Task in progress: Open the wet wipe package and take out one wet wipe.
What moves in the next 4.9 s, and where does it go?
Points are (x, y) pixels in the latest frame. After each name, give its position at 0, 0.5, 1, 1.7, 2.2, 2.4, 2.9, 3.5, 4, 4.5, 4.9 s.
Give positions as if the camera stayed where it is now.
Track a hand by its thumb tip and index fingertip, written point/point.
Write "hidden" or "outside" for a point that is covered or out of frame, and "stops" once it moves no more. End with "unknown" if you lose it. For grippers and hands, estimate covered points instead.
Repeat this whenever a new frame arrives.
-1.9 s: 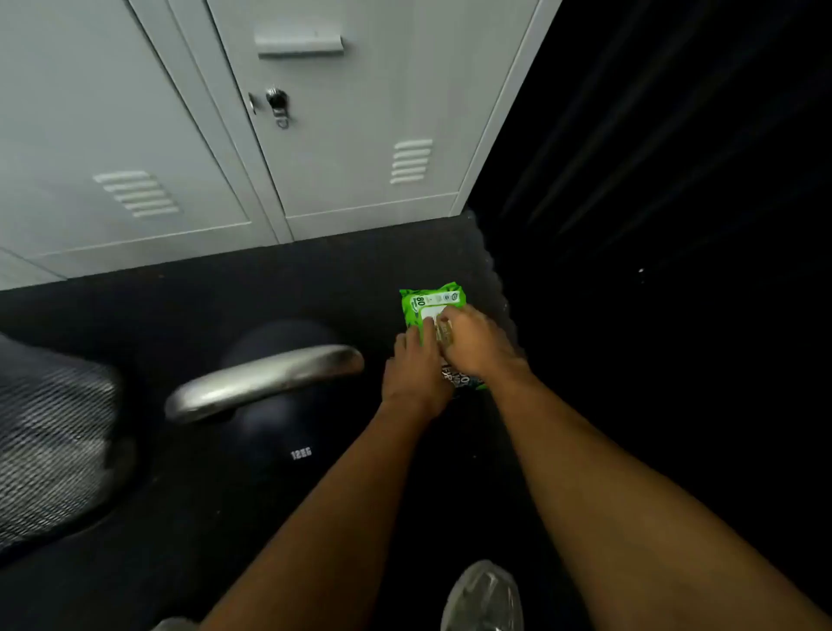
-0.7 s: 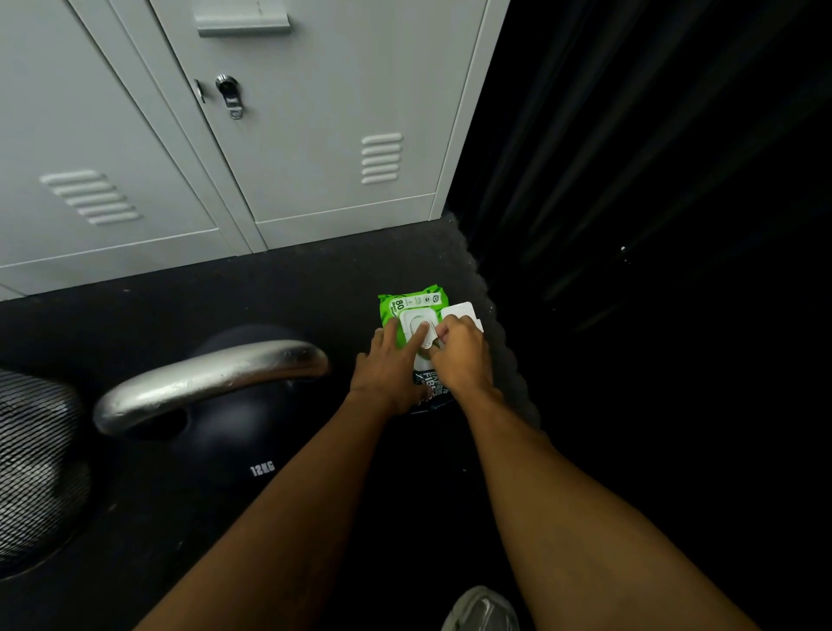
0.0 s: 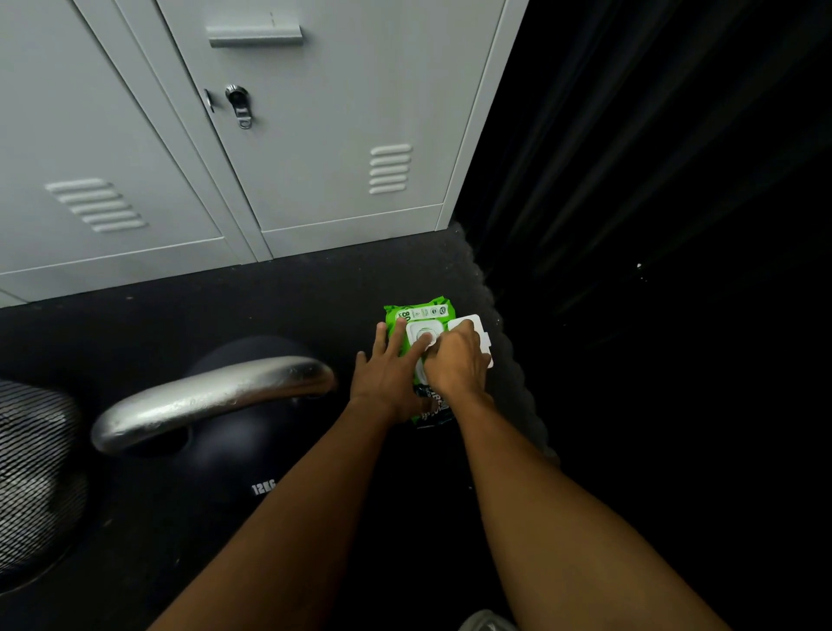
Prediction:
green wet wipe package: (429, 360) (430, 360) (434, 364) (432, 365) (432, 366) (431, 366) (417, 385) stops
white wet wipe: hidden (446, 343) (452, 357) (485, 380) (478, 406) (459, 419) (456, 377) (420, 126) hidden hidden hidden
left hand: (436, 401)/(427, 329) (439, 403)/(428, 328) (438, 404)/(431, 332) (438, 405)/(428, 334) (438, 403)/(428, 334) (431, 399)/(405, 313) (449, 359)/(443, 279) (398, 72)/(409, 44) unknown
right hand: (429, 345)/(438, 346) (462, 332)/(457, 338) (474, 328)/(466, 333) (497, 391)/(490, 398) (494, 396)/(455, 353) (454, 397)/(424, 359) (444, 338)/(422, 310) outside unknown

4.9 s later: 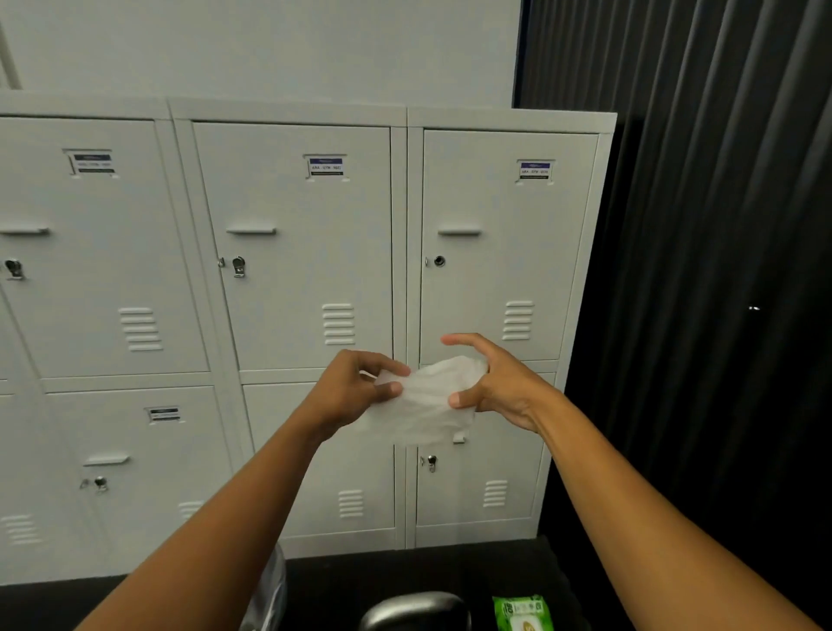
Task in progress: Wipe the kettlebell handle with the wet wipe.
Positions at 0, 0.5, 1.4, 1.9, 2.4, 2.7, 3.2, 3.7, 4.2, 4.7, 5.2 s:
white wet wipe: (424, 403) (397, 391) (466, 525) (453, 616) (434, 601) (453, 628) (454, 627) (444, 612) (438, 610) stops
left hand: (402, 387)/(408, 373) (380, 368)/(369, 362) (436, 577)/(428, 547) outside outside outside outside outside outside outside outside
right hand: (452, 408)/(438, 342) (433, 373)/(435, 371) (461, 500)/(464, 498) (449, 577)/(446, 587) (444, 578)/(434, 594) (464, 591)/(447, 602) (462, 592)/(444, 606) (458, 599)/(444, 587) (451, 599)/(440, 585) stops

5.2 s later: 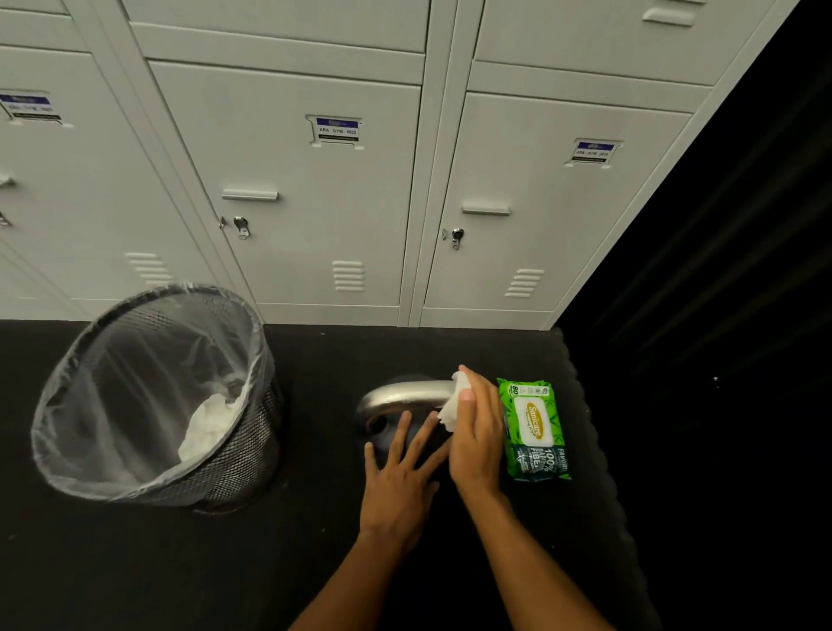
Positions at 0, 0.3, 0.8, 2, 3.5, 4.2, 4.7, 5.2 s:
right hand: (470, 390)/(459, 372) (464, 366)/(451, 382) (460, 372)/(450, 392) (466, 375)/(449, 384) (489, 362)/(455, 384) (462, 370)/(448, 369) (454, 367)/(442, 382) (458, 374)/(451, 391)

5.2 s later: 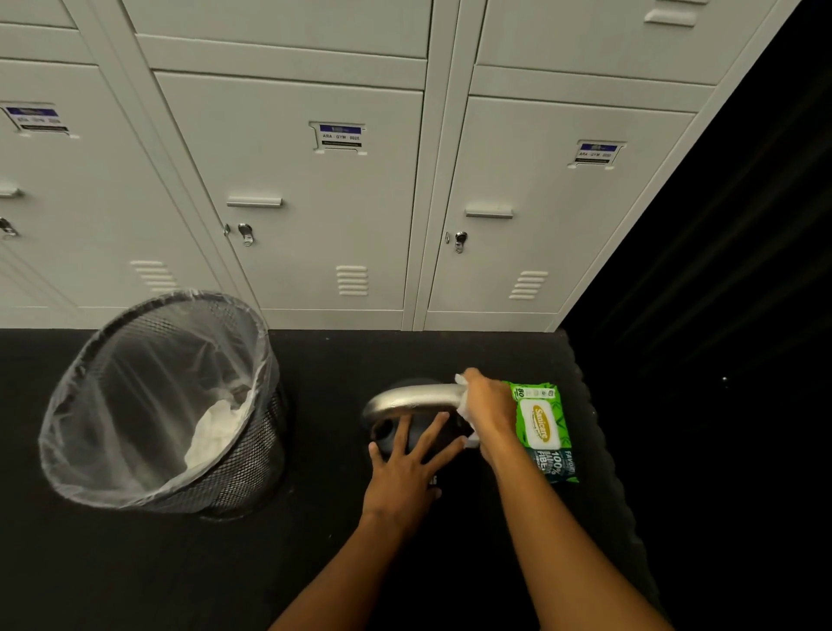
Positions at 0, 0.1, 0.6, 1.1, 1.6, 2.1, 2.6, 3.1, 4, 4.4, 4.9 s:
white wet wipe: (464, 405) (449, 394) (448, 394) (476, 421) (474, 419) (480, 417) (470, 407) (457, 400) (478, 402) stops
right hand: (463, 377)/(457, 394) (454, 368)/(447, 383) (453, 373)/(443, 385) (480, 419)/(481, 393) (448, 418)/(470, 410) (463, 421)/(489, 407) (460, 406)/(463, 385) (453, 409)/(457, 382) (453, 410)/(465, 394) (464, 404)/(468, 401) (452, 411)/(465, 405)

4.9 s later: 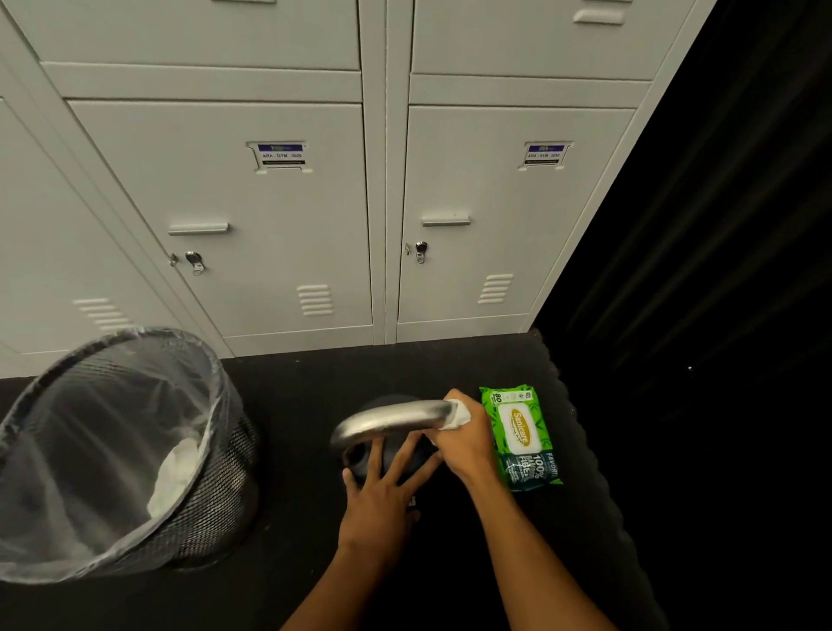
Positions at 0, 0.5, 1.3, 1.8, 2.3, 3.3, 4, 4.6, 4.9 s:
white wet wipe: (455, 415) (444, 411) (414, 415) (415, 420) (451, 426) (446, 442) (431, 415) (427, 422) (413, 412)
right hand: (425, 428)/(437, 420) (466, 391)/(456, 388) (431, 399)/(415, 387) (433, 421)/(423, 391) (459, 401)/(447, 398) (456, 381)/(427, 396) (443, 420)/(426, 389) (446, 411)/(424, 392) (432, 390)/(408, 397)

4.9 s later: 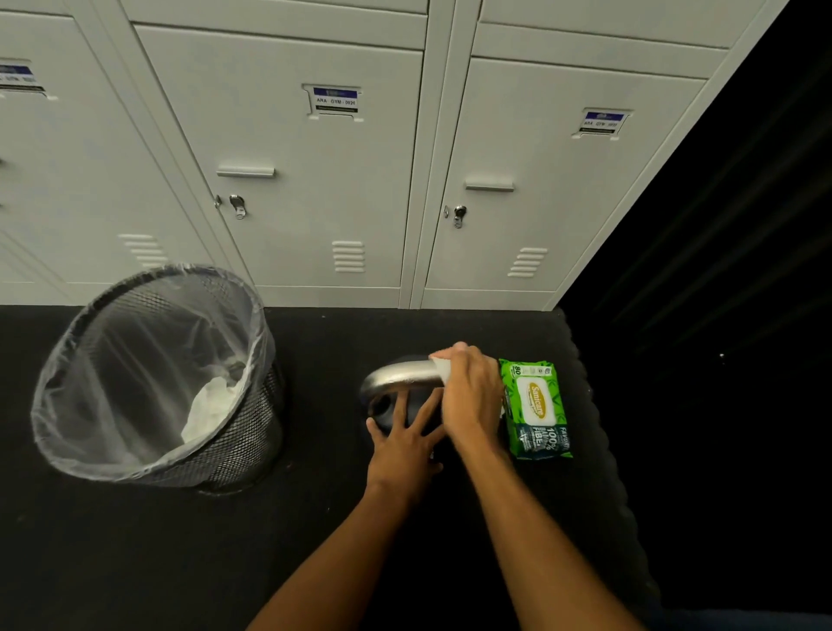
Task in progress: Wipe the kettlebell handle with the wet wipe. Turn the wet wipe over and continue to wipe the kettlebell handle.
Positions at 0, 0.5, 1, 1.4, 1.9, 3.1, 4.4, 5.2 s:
white wet wipe: (442, 370) (448, 368) (480, 411) (504, 238) outside (439, 383) (420, 366) (448, 377)
left hand: (438, 463)/(456, 409) (439, 462)/(452, 404) (444, 457)/(463, 411) (515, 279)/(508, 258) outside (438, 356)/(444, 330) (402, 350)/(408, 375) (436, 347)/(430, 370)
right hand: (464, 350)/(437, 356) (465, 366)/(451, 345) (506, 366)/(487, 381) (528, 191)/(498, 192) outside (416, 443)/(410, 403) (399, 439)/(402, 390) (411, 459)/(405, 409)

